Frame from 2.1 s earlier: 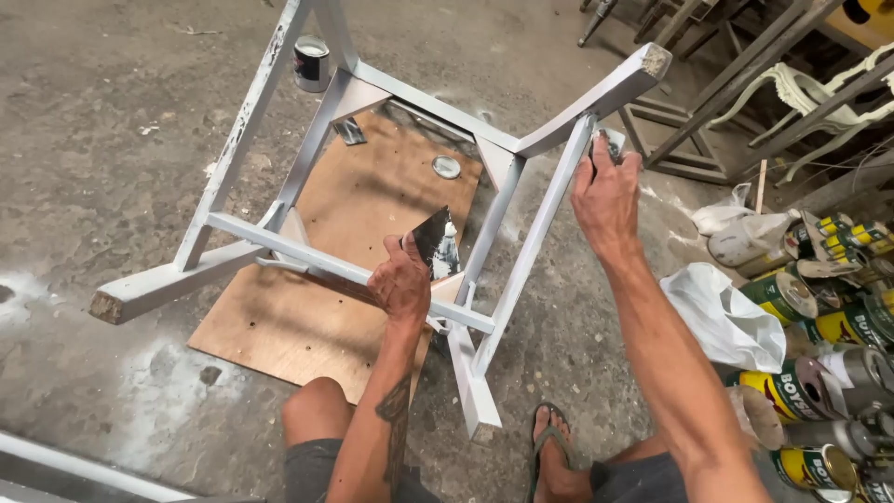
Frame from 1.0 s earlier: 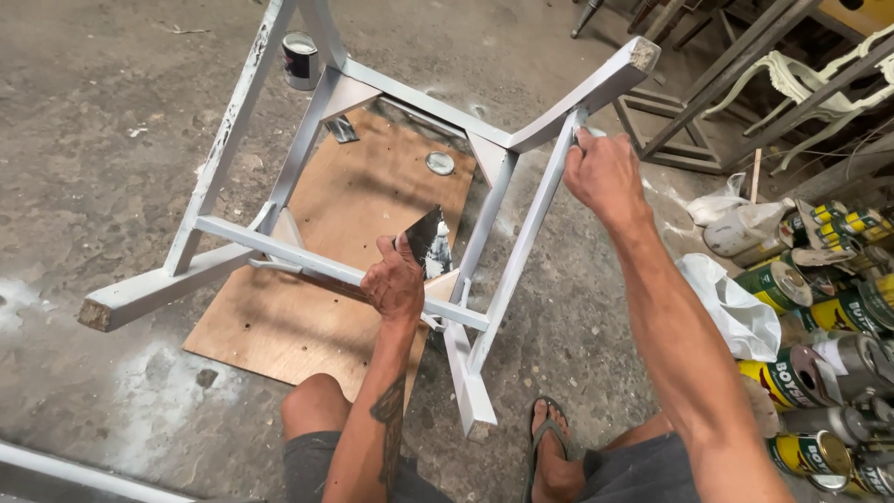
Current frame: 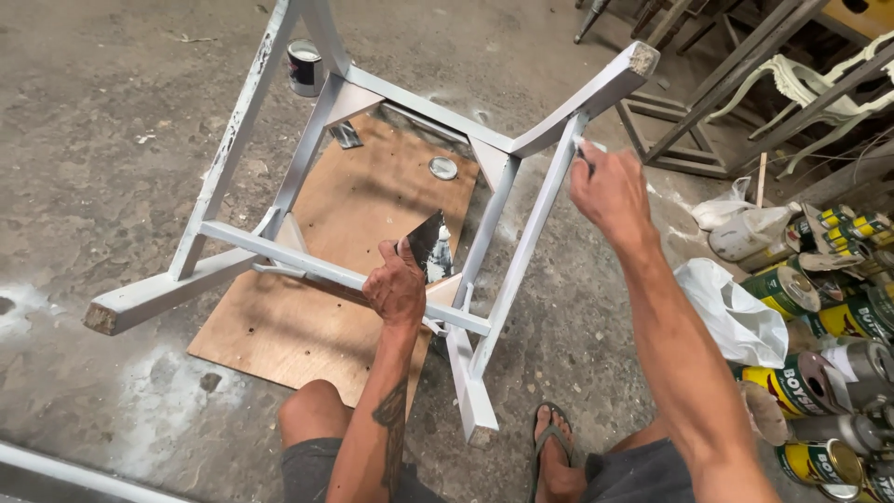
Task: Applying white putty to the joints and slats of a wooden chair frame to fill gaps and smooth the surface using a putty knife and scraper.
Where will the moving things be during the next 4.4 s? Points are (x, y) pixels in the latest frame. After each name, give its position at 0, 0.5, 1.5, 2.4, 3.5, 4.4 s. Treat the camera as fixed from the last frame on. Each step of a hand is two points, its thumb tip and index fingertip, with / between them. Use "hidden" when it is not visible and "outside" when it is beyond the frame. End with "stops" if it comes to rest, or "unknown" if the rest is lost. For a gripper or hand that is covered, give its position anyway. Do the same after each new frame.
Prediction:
wide metal scraper with putty: (430, 247) (436, 248) (514, 214) (491, 215) (490, 244) (491, 245)
small black-handled putty knife: (588, 152) (649, 182) (642, 211) (613, 134) (615, 110) (622, 104)
left hand: (402, 239)/(399, 250) (410, 244)/(399, 254) (507, 170)/(510, 184) (505, 147)/(512, 141) (532, 197)/(544, 211) (533, 194)/(546, 207)
right hand: (574, 166)/(576, 152) (634, 214)/(631, 175) (625, 233)/(635, 204) (602, 149)/(591, 126) (605, 126)/(589, 100) (616, 119)/(592, 90)

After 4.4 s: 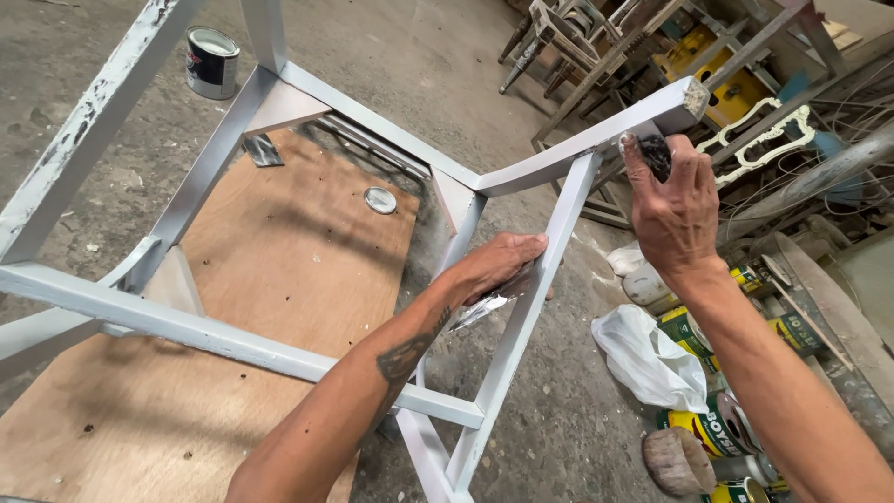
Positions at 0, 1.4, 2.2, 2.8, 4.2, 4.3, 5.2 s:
small black-handled putty knife: (651, 149) (689, 132) (704, 131) (689, 164) (632, 173) (633, 176) (651, 171)
right hand: (640, 165)/(622, 133) (676, 147)/(652, 111) (688, 146)/(668, 109) (661, 190)/(671, 140) (607, 189)/(610, 145) (609, 195)/(612, 150) (619, 186)/(633, 140)

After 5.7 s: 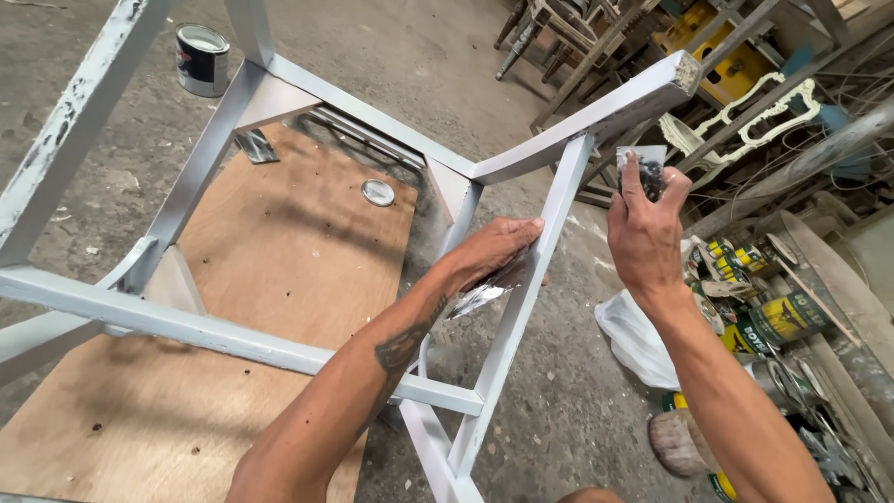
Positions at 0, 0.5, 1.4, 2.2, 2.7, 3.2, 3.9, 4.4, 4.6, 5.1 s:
wide metal scraper with putty: (489, 288) (492, 287) (491, 282) (441, 201) (462, 215) (465, 217) (380, 203) (358, 240) (360, 245) (361, 251)
small black-handled putty knife: (647, 170) (621, 158) (635, 180) (582, 244) (493, 231) (492, 240) (507, 200) (521, 178) (520, 170) (507, 150)
left hand: (540, 226)/(548, 245) (535, 227)/(545, 239) (530, 224)/(536, 237) (416, 162)/(412, 179) (446, 181)/(456, 172) (445, 184)/(458, 177) (353, 167)/(361, 165) (347, 212)/(353, 214) (351, 218)/(356, 219) (352, 225)/(357, 223)
right hand: (617, 190)/(629, 147) (608, 177)/(602, 135) (611, 206)/(617, 164) (570, 264)/(582, 220) (488, 257)/(489, 213) (479, 269)/(480, 224) (492, 205)/(515, 194) (517, 166)/(542, 178) (520, 158)/(539, 170) (498, 145)/(516, 142)

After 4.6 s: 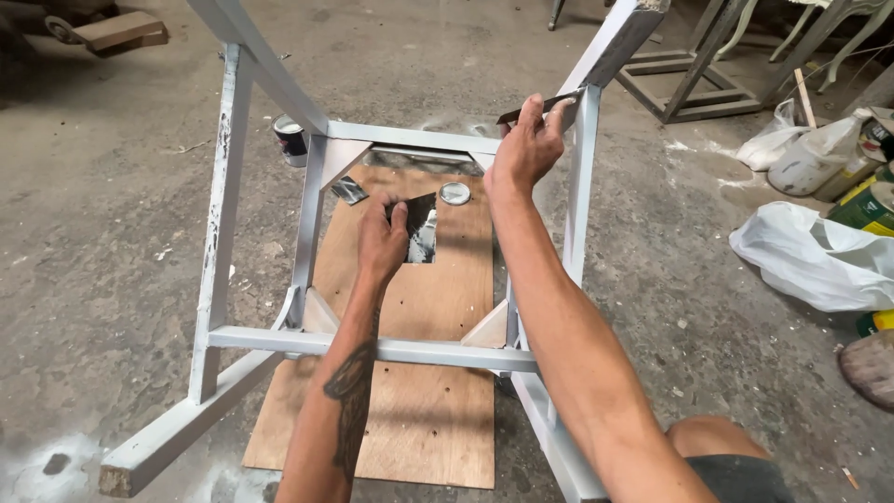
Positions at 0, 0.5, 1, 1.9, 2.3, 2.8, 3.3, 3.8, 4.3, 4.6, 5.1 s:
small black-handled putty knife: (548, 105) (526, 91) (544, 106) (543, 103) (541, 94) (544, 105) (543, 82) (542, 105) (503, 93) (475, 123) (607, 122)
right hand: (541, 94)/(571, 96) (513, 90)/(535, 78) (531, 100)/(551, 89) (532, 93)/(556, 93) (530, 84)/(554, 80) (531, 99)/(553, 95) (534, 74)/(545, 65) (530, 100)/(536, 87) (495, 95)/(501, 82) (466, 148)/(474, 127) (600, 145)/(603, 122)

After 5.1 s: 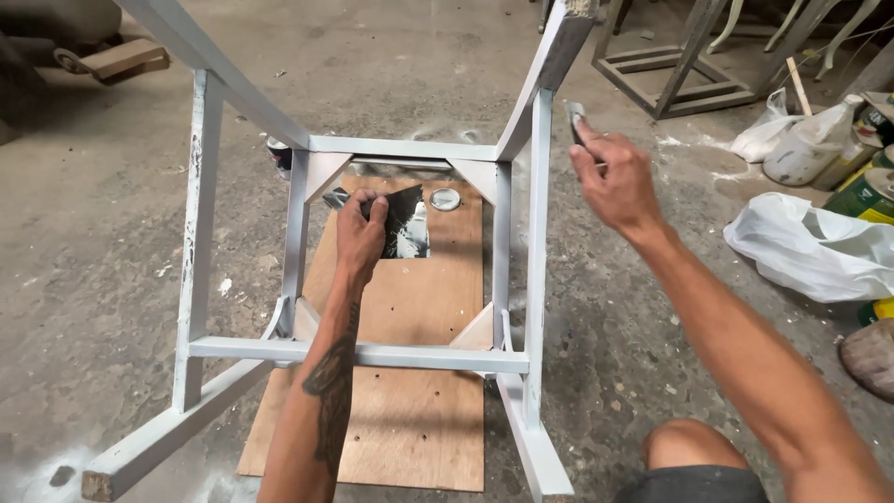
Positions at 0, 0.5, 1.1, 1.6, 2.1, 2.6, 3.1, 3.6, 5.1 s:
wide metal scraper with putty: (404, 222) (406, 224) (410, 226) (411, 224) (411, 219) (410, 220) (485, 241) (461, 299) (516, 333)
small black-handled putty knife: (578, 124) (565, 108) (576, 112) (574, 108) (612, 164) (597, 255) (614, 163) (610, 243) (591, 298)
left hand: (383, 201)/(388, 202) (390, 201)/(395, 201) (393, 203)/(399, 201) (392, 203)/(400, 197) (388, 197)/(394, 194) (391, 177)/(387, 192) (471, 193)/(469, 214) (456, 225)/(458, 256) (548, 295)/(563, 285)
right hand: (572, 148)/(574, 124) (548, 133)/(553, 113) (557, 132)/(553, 109) (556, 134)/(555, 111) (617, 170)/(613, 149) (607, 262)/(596, 247) (617, 178)/(605, 154) (619, 264)/(606, 239) (586, 321)/(579, 292)

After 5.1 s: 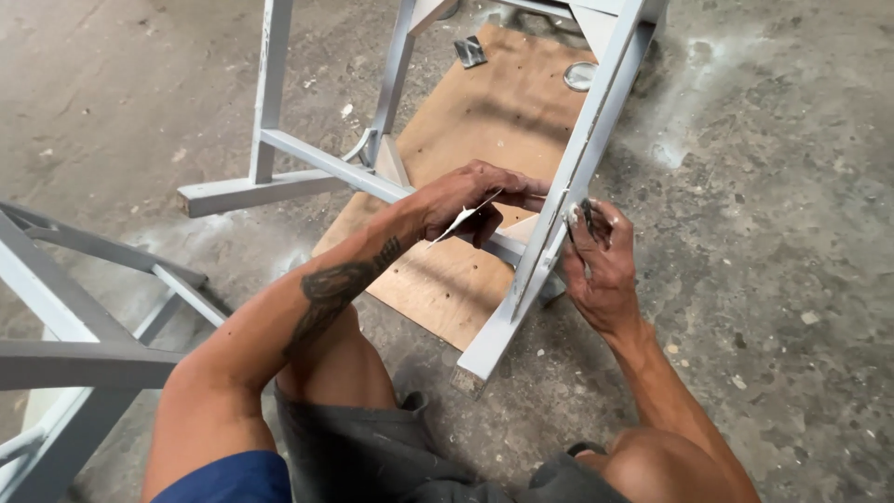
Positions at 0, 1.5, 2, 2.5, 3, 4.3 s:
wide metal scraper with putty: (467, 215) (461, 236) (465, 234) (462, 239) (469, 242) (470, 243)
small black-handled putty knife: (583, 219) (552, 263) (534, 326) (542, 297) (538, 324) (638, 199)
left hand: (513, 189)/(551, 190) (504, 210)/(523, 224) (505, 205)/(513, 226) (504, 203)/(537, 210) (503, 203)/(540, 210) (506, 196)/(535, 189)
right hand: (566, 242)/(570, 207) (535, 294)/(526, 255) (533, 359)/(510, 320) (541, 330)/(525, 295) (528, 354)/(517, 325) (629, 235)/(637, 187)

